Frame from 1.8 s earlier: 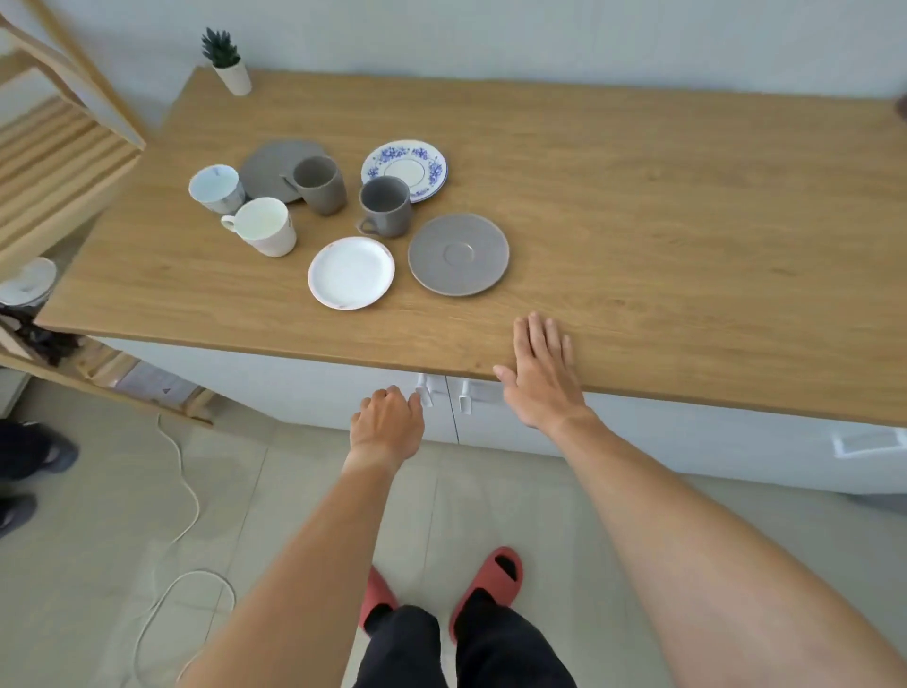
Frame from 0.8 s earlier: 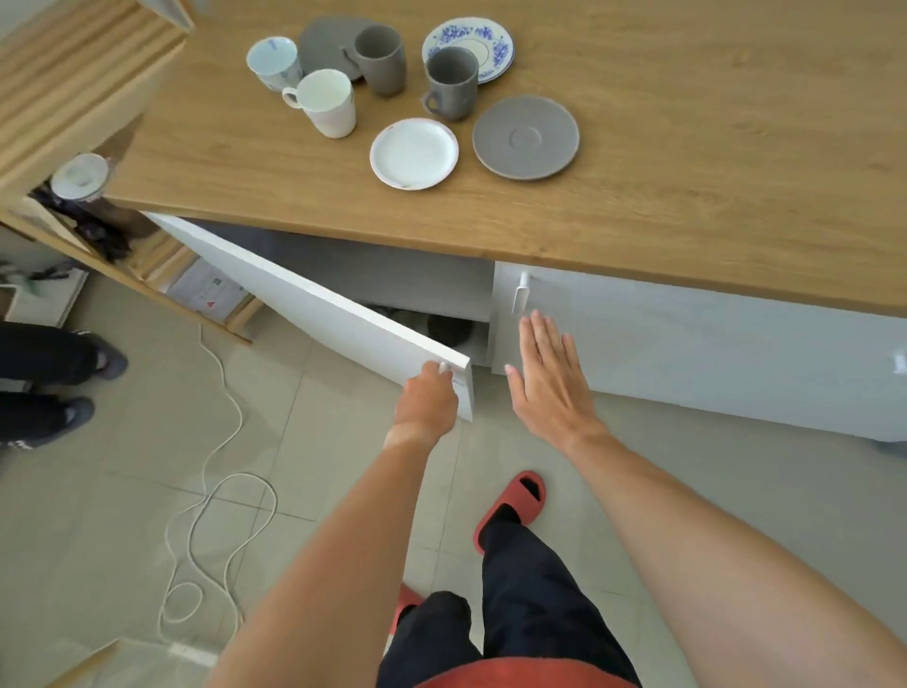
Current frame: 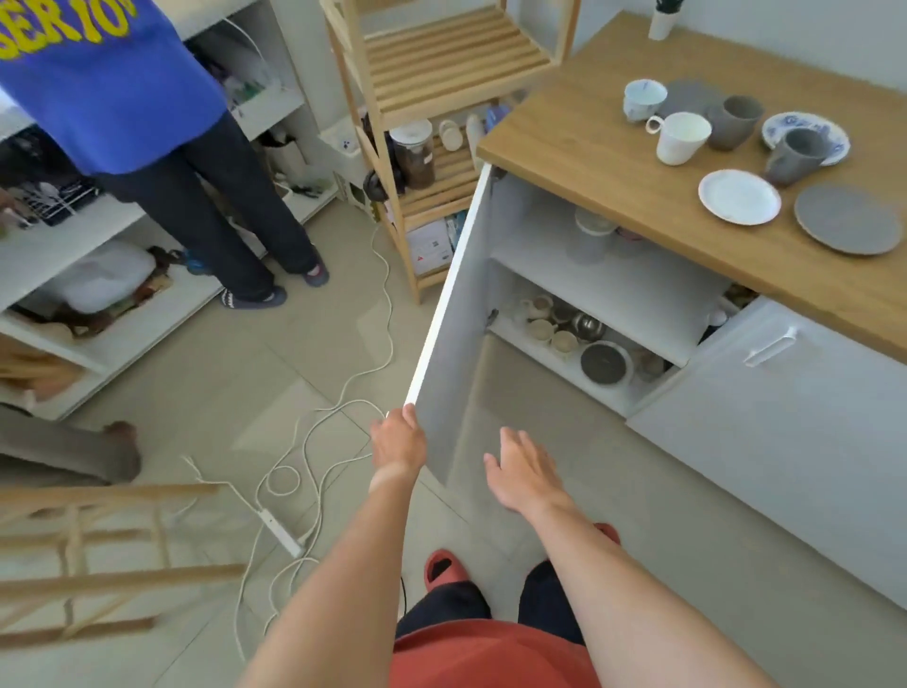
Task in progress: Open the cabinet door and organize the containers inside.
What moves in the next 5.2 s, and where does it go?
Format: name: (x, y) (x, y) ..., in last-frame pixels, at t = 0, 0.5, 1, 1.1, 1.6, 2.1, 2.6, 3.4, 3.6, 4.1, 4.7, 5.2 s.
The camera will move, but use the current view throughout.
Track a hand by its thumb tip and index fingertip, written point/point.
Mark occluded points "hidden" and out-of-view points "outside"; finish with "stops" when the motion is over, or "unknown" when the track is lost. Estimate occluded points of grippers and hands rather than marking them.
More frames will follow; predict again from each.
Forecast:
white cabinet door: (456, 326) (419, 331) (455, 251) stops
clear container with white lid: (591, 237) (591, 237) (591, 237) (591, 237) (591, 237) (591, 237) (591, 237) (550, 217) (543, 216) (534, 212) stops
clear container with red label: hidden hidden hidden hidden hidden hidden (631, 230) (631, 230) (629, 227) (651, 227) (643, 225) (643, 225)
blue and white teapot: hidden hidden hidden hidden hidden hidden hidden (596, 200) (596, 200) (596, 200) (591, 197) (565, 187)
left hand: (401, 407)/(408, 424) (332, 409)/(314, 379) (429, 345)/(420, 324) (468, 330)/(460, 309) (580, 268)/(567, 254) (567, 294)/(559, 280) (555, 276)/(550, 260) (566, 238)/(540, 211) (559, 236)/(531, 212) (545, 236)/(515, 221) (533, 242)/(511, 225) (523, 244)/(513, 226)
right hand: (492, 453)/(506, 436) (446, 418)/(462, 402) (544, 363)/(562, 350) (574, 350)/(591, 342) (658, 288)/(674, 283) (613, 310)/(632, 302) (586, 289)/(605, 279) (582, 249)/(600, 230) (587, 249)/(608, 231) (609, 218)/(637, 214) (620, 207)/(620, 209) (586, 198)/(580, 204)

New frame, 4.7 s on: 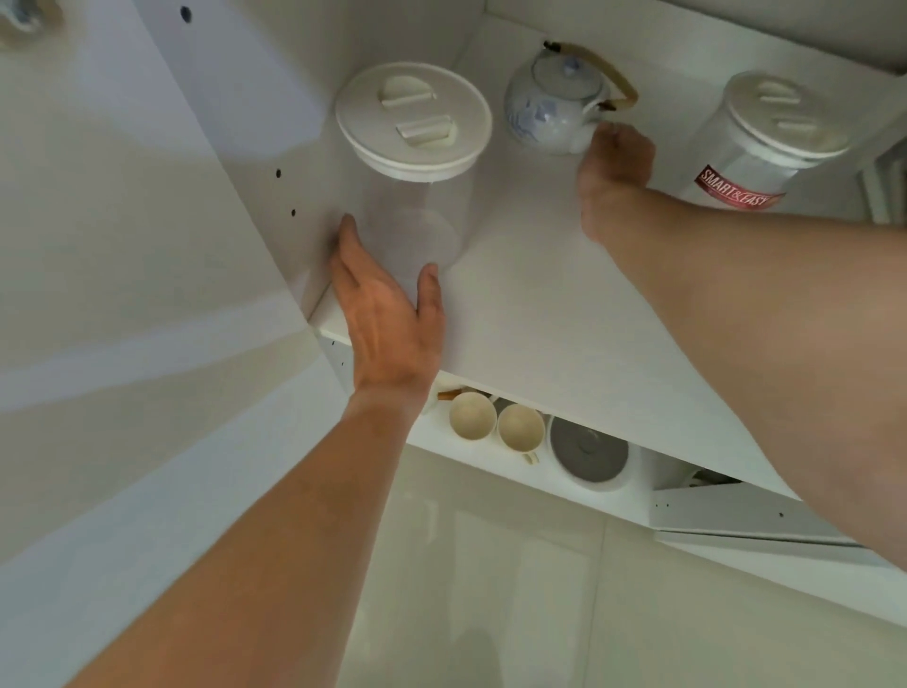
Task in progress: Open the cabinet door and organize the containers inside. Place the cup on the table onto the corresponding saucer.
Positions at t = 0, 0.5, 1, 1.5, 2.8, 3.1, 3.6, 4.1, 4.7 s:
clear container with white lid: (414, 163) (414, 163) (414, 163) (414, 163) (383, 190) (404, 196) stops
clear container with red label: (758, 156) (758, 156) (758, 156) (757, 164) (455, 101) (455, 92) hidden hidden hidden
blue and white teapot: (558, 102) (483, 73) (505, 70) (505, 70) (505, 70) (505, 70) hidden hidden hidden
left hand: (429, 261)/(347, 221) (399, 273)/(352, 222) (447, 310)/(366, 262) (444, 258)/(338, 217) (443, 271)/(323, 221) (433, 277)/(326, 251) (449, 483)/(414, 368) unknown
right hand: (611, 129)/(598, 138) (526, 116)/(509, 137) (530, 214)/(589, 186) (681, 167)/(780, 179) (503, 229)/(493, 176) (529, 235)/(541, 196) (607, 436)/(642, 367) unknown

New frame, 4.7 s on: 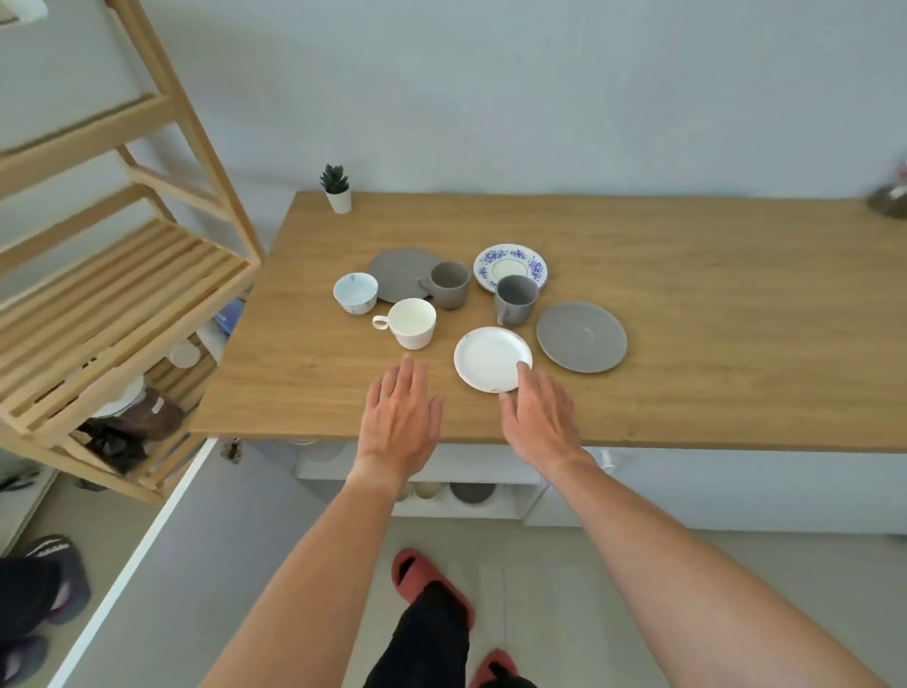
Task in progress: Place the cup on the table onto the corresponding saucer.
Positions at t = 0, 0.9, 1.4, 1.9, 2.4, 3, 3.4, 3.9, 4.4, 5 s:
grey cup: (514, 299) (524, 296) (572, 292) (587, 299) stops
grey cup: (449, 285) (449, 285) (449, 285) (449, 285) (449, 285) (448, 282) (444, 261) (403, 257) stops
pale blue patterned cup: (356, 292) (356, 292) (356, 292) (356, 292) (356, 292) (356, 292) (356, 292) (356, 292) (354, 289) (360, 261)
left hand: (436, 398)/(419, 371) (536, 317)/(519, 269) (586, 312)/(571, 262) (598, 321)/(586, 273) (539, 242)/(529, 230) (386, 257)/(375, 236) (390, 273)/(383, 246) (367, 271)/(379, 255) (361, 281)/(358, 266) (377, 274)/(356, 240)
right hand: (506, 393)/(521, 368) (581, 341)/(607, 319) (582, 327)/(603, 300) (586, 332)/(602, 306) (606, 242)/(618, 225) (443, 304)/(451, 256) (427, 278)/(445, 244) (392, 275)/(407, 237) (399, 277)/(418, 231) (457, 291)/(477, 272)

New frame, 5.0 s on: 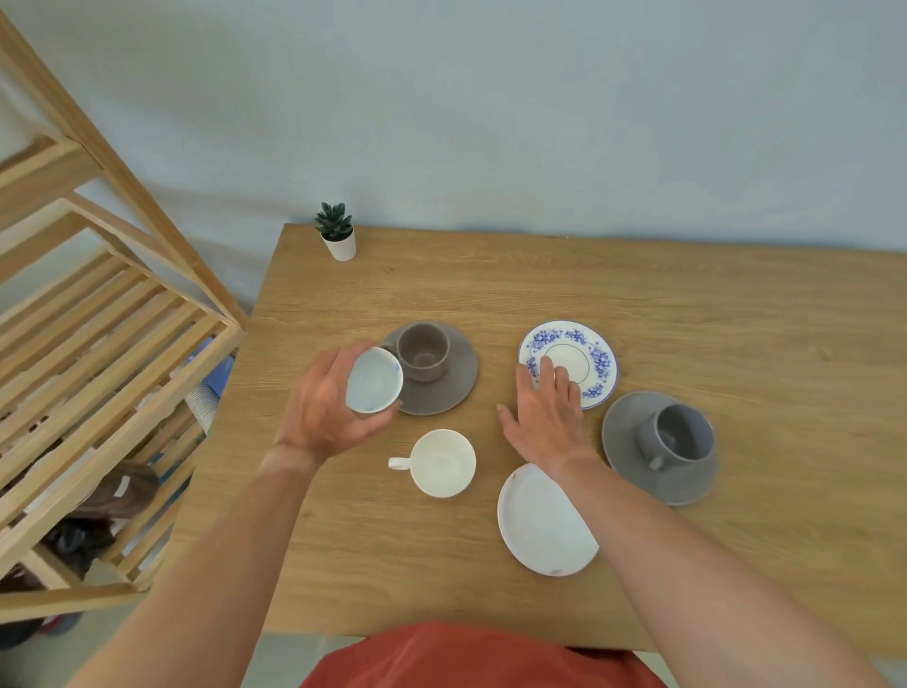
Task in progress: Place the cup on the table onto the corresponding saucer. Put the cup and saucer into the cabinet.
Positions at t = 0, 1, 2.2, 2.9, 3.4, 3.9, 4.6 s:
pale blue patterned cup: (373, 380) (558, 352) stops
white cup: (442, 462) (442, 462) (450, 458) (485, 448) (515, 458) (508, 455) (489, 621)
white saucer: (547, 521) (547, 521) (534, 491) (520, 474) (521, 474) (511, 481) (497, 681)
left hand: (397, 403)/(367, 347) (565, 379)/(555, 318) (481, 477)/(451, 427) (510, 481)/(476, 416) (527, 506)/(493, 407) (473, 466)/(469, 465) (438, 656)/(446, 658)
right hand: (501, 403)/(525, 370) (571, 436)/(563, 399) (548, 438)/(554, 450) (560, 459)/(552, 456) (549, 461)/(551, 459) (548, 481)/(548, 472) (542, 647)/(540, 632)

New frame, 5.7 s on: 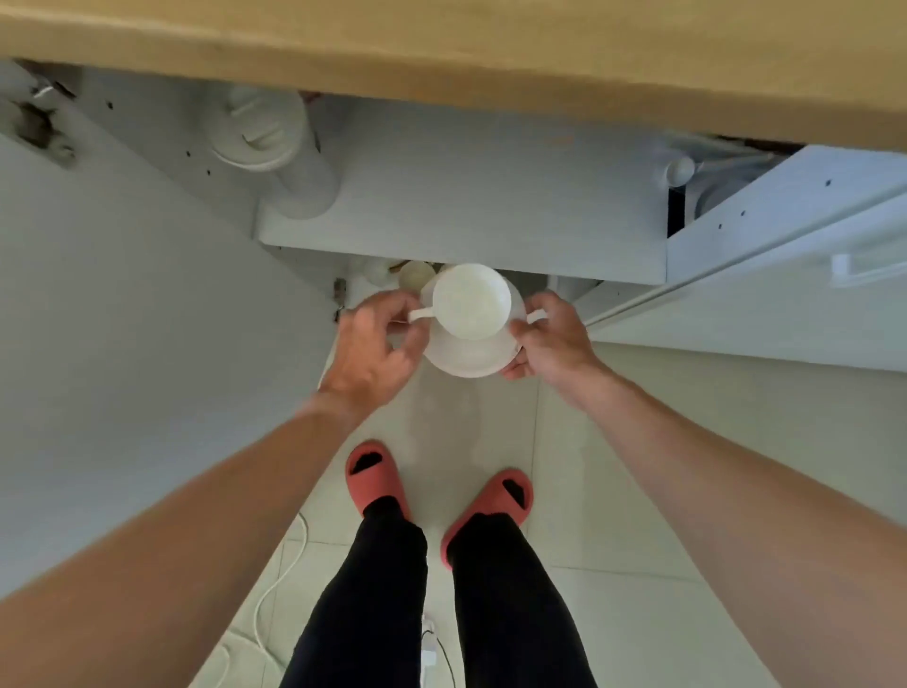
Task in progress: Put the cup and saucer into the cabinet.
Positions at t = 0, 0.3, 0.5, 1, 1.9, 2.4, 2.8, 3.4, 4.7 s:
white cup: (471, 302) (450, 220) (438, 192) (427, 121) (429, 88) hidden hidden hidden hidden
white saucer: (471, 326) (452, 255) (440, 227) (441, 153) (437, 122) (442, 132) stops
left hand: (422, 317)/(422, 320) (412, 237)/(408, 228) (408, 226)/(404, 205) (423, 173)/(416, 153) (410, 137)/(406, 113) (359, 269)/(379, 234) (371, 357)/(357, 306) outside outside
right hand: (514, 323)/(517, 315) (495, 250)/(496, 244) (484, 232)/(482, 229) (485, 157)/(482, 162) (466, 144)/(471, 148) (466, 266)/(482, 248) (558, 391)/(595, 315) outside outside

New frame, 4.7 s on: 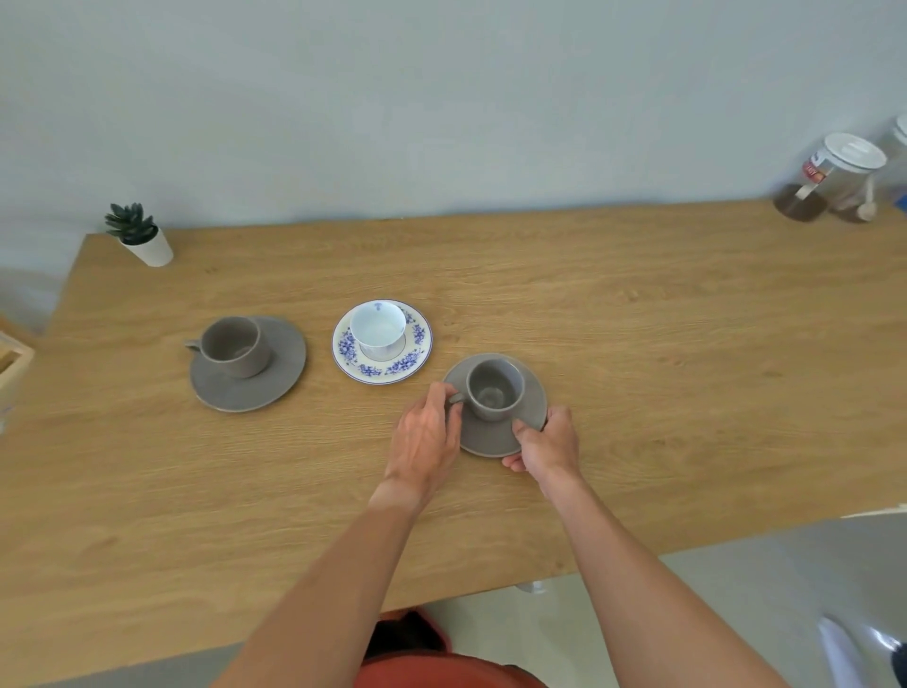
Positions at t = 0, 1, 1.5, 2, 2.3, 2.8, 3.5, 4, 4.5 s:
grey cup: (493, 389) outside outside (384, 623) (373, 554) (374, 509) hidden hidden hidden
grey saucer: (493, 410) outside outside (384, 640) (374, 573) (374, 524) (370, 531) hidden hidden
left hand: (457, 403)/(456, 402) outside outside (355, 647)/(355, 643) (351, 572)/(351, 568) (352, 524)/(351, 520) (351, 601)/(347, 565) outside (365, 650)/(350, 572)
right hand: (519, 421)/(534, 417) outside outside (417, 631)/(425, 623) (401, 564)/(409, 562) (396, 522)/(409, 517) (404, 594)/(410, 552) outside (481, 619)/(504, 555)

